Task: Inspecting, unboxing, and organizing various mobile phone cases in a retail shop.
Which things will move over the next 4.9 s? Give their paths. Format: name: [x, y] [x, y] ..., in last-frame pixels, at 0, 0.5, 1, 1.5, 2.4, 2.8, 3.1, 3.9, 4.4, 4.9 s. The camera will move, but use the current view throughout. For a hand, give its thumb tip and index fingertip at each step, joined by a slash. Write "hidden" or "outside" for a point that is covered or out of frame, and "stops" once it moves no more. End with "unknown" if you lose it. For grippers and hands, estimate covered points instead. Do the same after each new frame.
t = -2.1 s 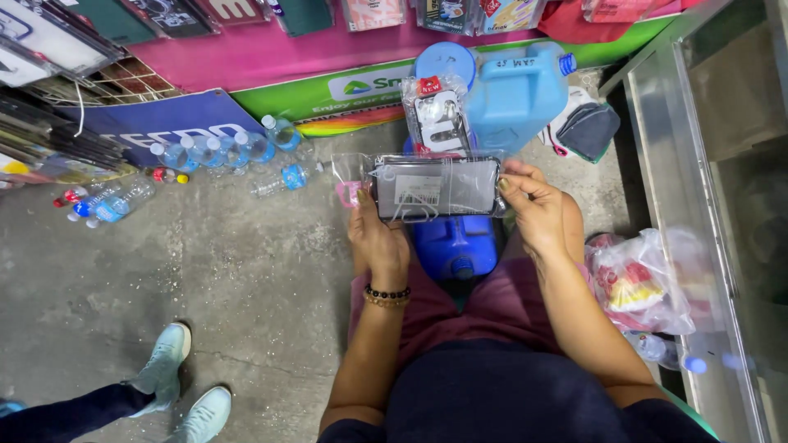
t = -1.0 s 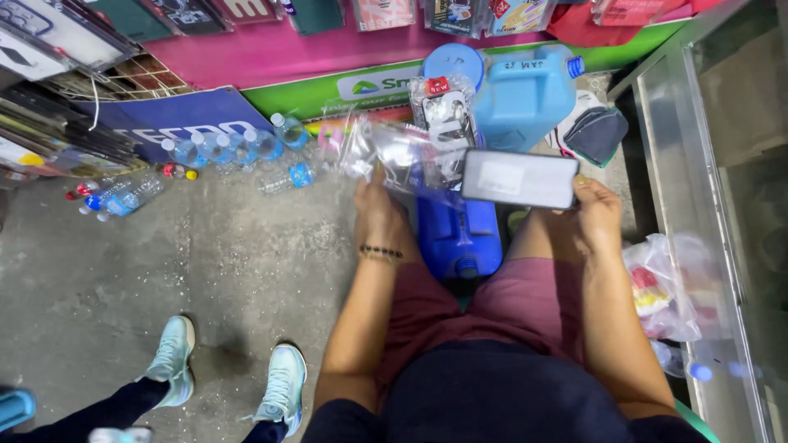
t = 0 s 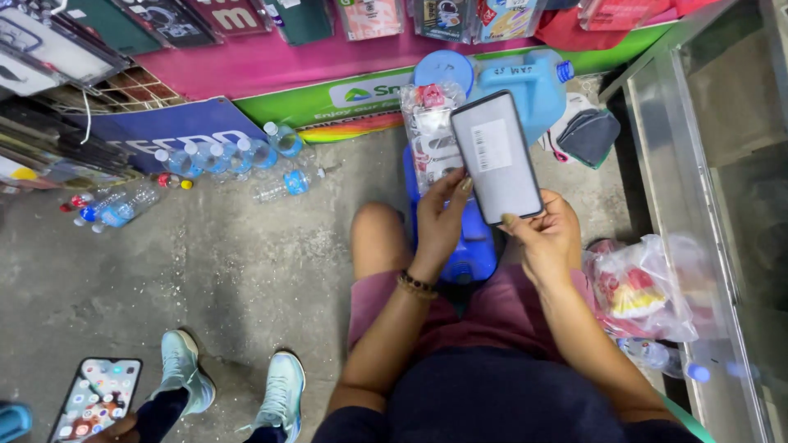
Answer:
black phone case with blue flower: [496, 158] [478, 176] [490, 190] [491, 204] [452, 198] [467, 210] [462, 214] [464, 212] [476, 226] [483, 229]
white insert sheet with barcode: [496, 158] [478, 176] [497, 188] [533, 196] [586, 225] [588, 218] [577, 221] [572, 233] [576, 244] [530, 233]
left hand: [466, 185]/[467, 173] [455, 203]/[463, 199] [469, 219]/[471, 211] [483, 225]/[482, 220] [423, 207]/[478, 190] [467, 230]/[472, 203] [466, 218]/[465, 207] [466, 213]/[455, 201] [468, 222]/[500, 216] [501, 249]/[490, 202]
right hand: [507, 215]/[525, 195] [477, 237]/[504, 191] [479, 237]/[512, 197] [518, 210]/[535, 196] [595, 197]/[540, 195] [580, 193]/[553, 207] [565, 197]/[537, 213] [564, 203]/[532, 220] [565, 213]/[536, 227] [550, 224]/[566, 221]

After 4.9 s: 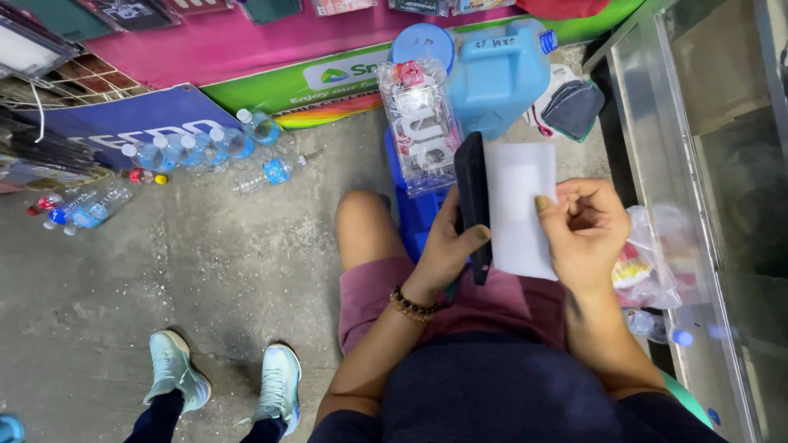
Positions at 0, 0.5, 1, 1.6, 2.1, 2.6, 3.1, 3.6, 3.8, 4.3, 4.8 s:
black phone case with blue flower: [473, 207] [481, 211] [488, 215] [484, 209] [504, 224] [488, 171] [478, 155] [495, 138] [488, 114] [515, 87] [520, 85]
white insert sheet with barcode: [522, 209] [510, 206] [500, 201] [485, 209] [503, 224] [488, 171] [478, 155] [495, 138] [488, 114] [515, 87] [520, 85]
clear plastic sleeve with red tag: [420, 127] [420, 127] [420, 127] [420, 127] [420, 127] [420, 127] [417, 125] [419, 128] [437, 130] [471, 108] [476, 111]
left hand: [492, 227]/[480, 177] [505, 240]/[479, 173] [508, 248]/[483, 177] [471, 209]/[487, 198] [497, 222]/[505, 216] [488, 211]/[488, 189] [396, 167]/[393, 169] [410, 180]/[409, 180] [413, 182]/[412, 181] [439, 189]/[431, 172] [466, 210]/[472, 170]
right hand: [543, 199]/[560, 195] [523, 204]/[539, 201] [504, 212]/[517, 206] [493, 219]/[495, 204] [536, 171]/[532, 172] [506, 196]/[504, 186] [501, 198]/[502, 200] [514, 175]/[507, 184] [505, 158]/[497, 163] [513, 142]/[506, 144] [523, 137]/[514, 140]

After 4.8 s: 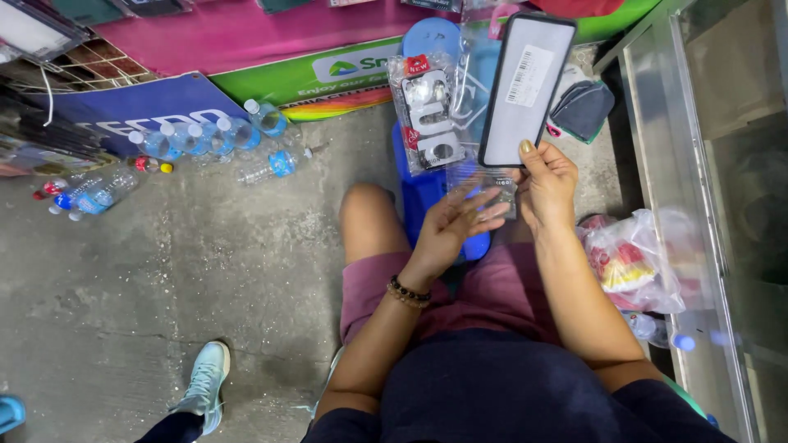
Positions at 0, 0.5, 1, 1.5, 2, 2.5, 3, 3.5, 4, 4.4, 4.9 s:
black phone case with blue flower: [527, 91] [460, 226] [463, 199] [455, 202] [437, 201] [467, 152] [482, 136] [475, 120] [475, 115] [491, 135] [505, 165]
white insert sheet with barcode: [527, 91] [460, 226] [463, 199] [455, 202] [437, 201] [467, 152] [482, 136] [475, 120] [475, 115] [491, 135] [505, 165]
clear plastic sleeve with red tag: [485, 113] [390, 88] [382, 90] [388, 93] [405, 117] [463, 120] [481, 129] [476, 108] [475, 95] [492, 117] [510, 150]
left hand: [471, 213]/[477, 174] [415, 177]/[407, 145] [417, 191]/[411, 153] [416, 193]/[392, 142] [410, 189]/[407, 161] [455, 207]/[457, 173] [468, 213]/[471, 182] [447, 186]/[464, 167] [452, 188]/[452, 165] [458, 201]/[457, 177] [467, 218]/[474, 198]
right hand: [528, 143]/[520, 146] [507, 214]/[499, 218] [512, 201]/[503, 204] [505, 213]/[495, 202] [465, 268]/[469, 213] [478, 219]/[511, 184] [492, 198]/[511, 161] [496, 199]/[501, 174] [499, 200]/[497, 180] [531, 162]/[552, 139] [560, 94]/[566, 87]

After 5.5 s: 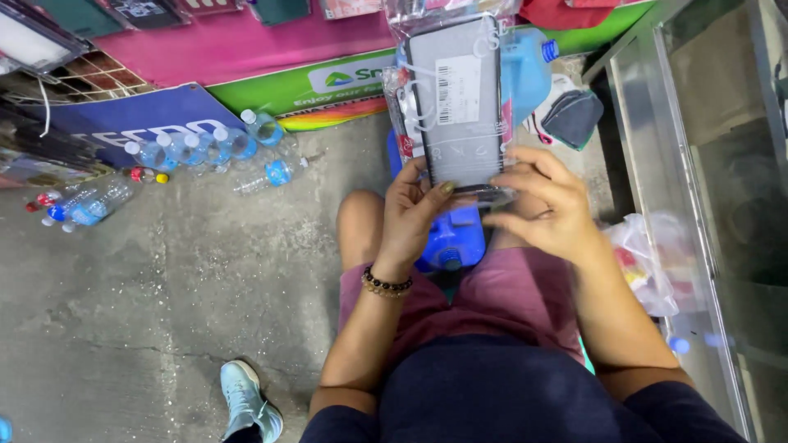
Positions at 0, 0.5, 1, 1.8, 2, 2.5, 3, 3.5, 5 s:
black phone case with blue flower: [458, 108] [480, 105] [488, 109] [478, 117] [472, 116] [476, 113] [452, 118] [474, 131] outside
white insert sheet with barcode: [458, 108] [480, 105] [488, 109] [477, 117] [472, 116] [475, 113] hidden hidden hidden
clear plastic sleeve with red tag: [457, 96] [480, 93] [487, 93] [479, 98] [474, 97] [480, 92] [448, 102] [474, 113] hidden
left hand: [447, 187]/[444, 161] [459, 199]/[450, 195] [462, 198]/[448, 206] [469, 188]/[462, 179] [458, 182]/[453, 175] [431, 164]/[440, 165] [453, 182]/[454, 167] [460, 186]/[465, 163] outside
right hand: [494, 219]/[500, 179] [512, 190]/[516, 178] [521, 186]/[533, 191] [493, 188]/[525, 151] [503, 182]/[507, 169] [502, 175]/[499, 168] [469, 206]/[472, 191] [499, 191]/[503, 171] outside

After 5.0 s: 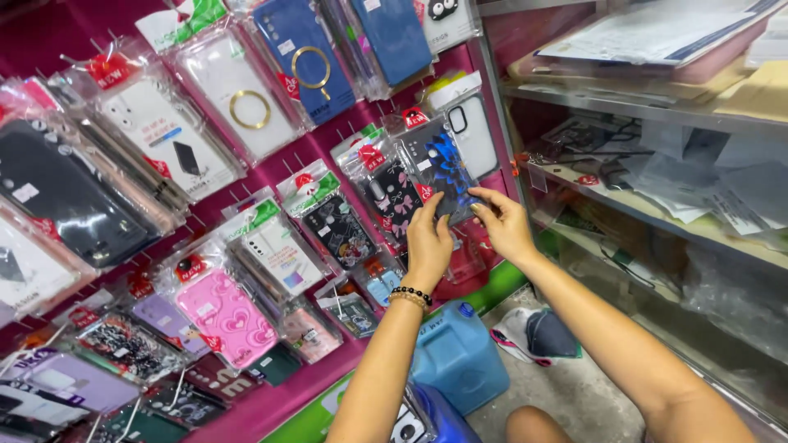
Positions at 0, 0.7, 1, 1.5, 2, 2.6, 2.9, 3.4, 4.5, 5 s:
black phone case with blue flower: [441, 170] [427, 168] [421, 167] [414, 184] hidden hidden hidden hidden hidden hidden
clear plastic sleeve with red tag: [435, 160] [423, 161] [418, 161] [411, 178] hidden hidden hidden hidden hidden hidden
left hand: [444, 217]/[441, 193] [439, 203]/[421, 183] [434, 210]/[417, 186] [466, 336]/[457, 306] outside outside outside outside outside outside
right hand: [475, 207]/[470, 191] [453, 208]/[446, 175] [445, 206]/[441, 175] [468, 290]/[458, 266] outside outside outside outside outside outside

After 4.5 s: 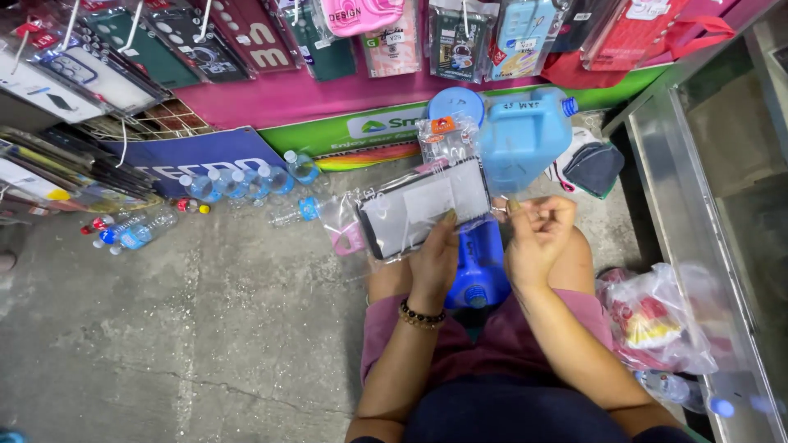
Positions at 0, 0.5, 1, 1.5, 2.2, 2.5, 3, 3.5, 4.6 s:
black phone case with white Sup lettering: [427, 208] [437, 198] [452, 196] [524, 199] [567, 210] [499, 199] [474, 210] [481, 227] [481, 218]
white insert sheet with plain label: [427, 208] [433, 199] [446, 197] [522, 198] [566, 209] [500, 199] [477, 210] [485, 227] [541, 200]
clear plastic sleeve with red tag: [412, 212] [428, 198] [443, 196] [417, 176] [438, 175] stops
left hand: [457, 224]/[459, 207] [371, 210]/[378, 204] [376, 198]/[383, 188] [373, 169]/[372, 165] [391, 157]/[389, 167] [474, 237]/[468, 215] [462, 228]/[468, 220] [468, 235]/[466, 220] [470, 259]/[462, 216]
right hand: [514, 205]/[540, 208] [510, 198]/[505, 187] [496, 196]/[498, 189] [570, 211]/[571, 209] [611, 237]/[601, 236] [546, 234]/[539, 235] [506, 256]/[544, 220] [485, 283]/[495, 220] [549, 236]/[554, 211]

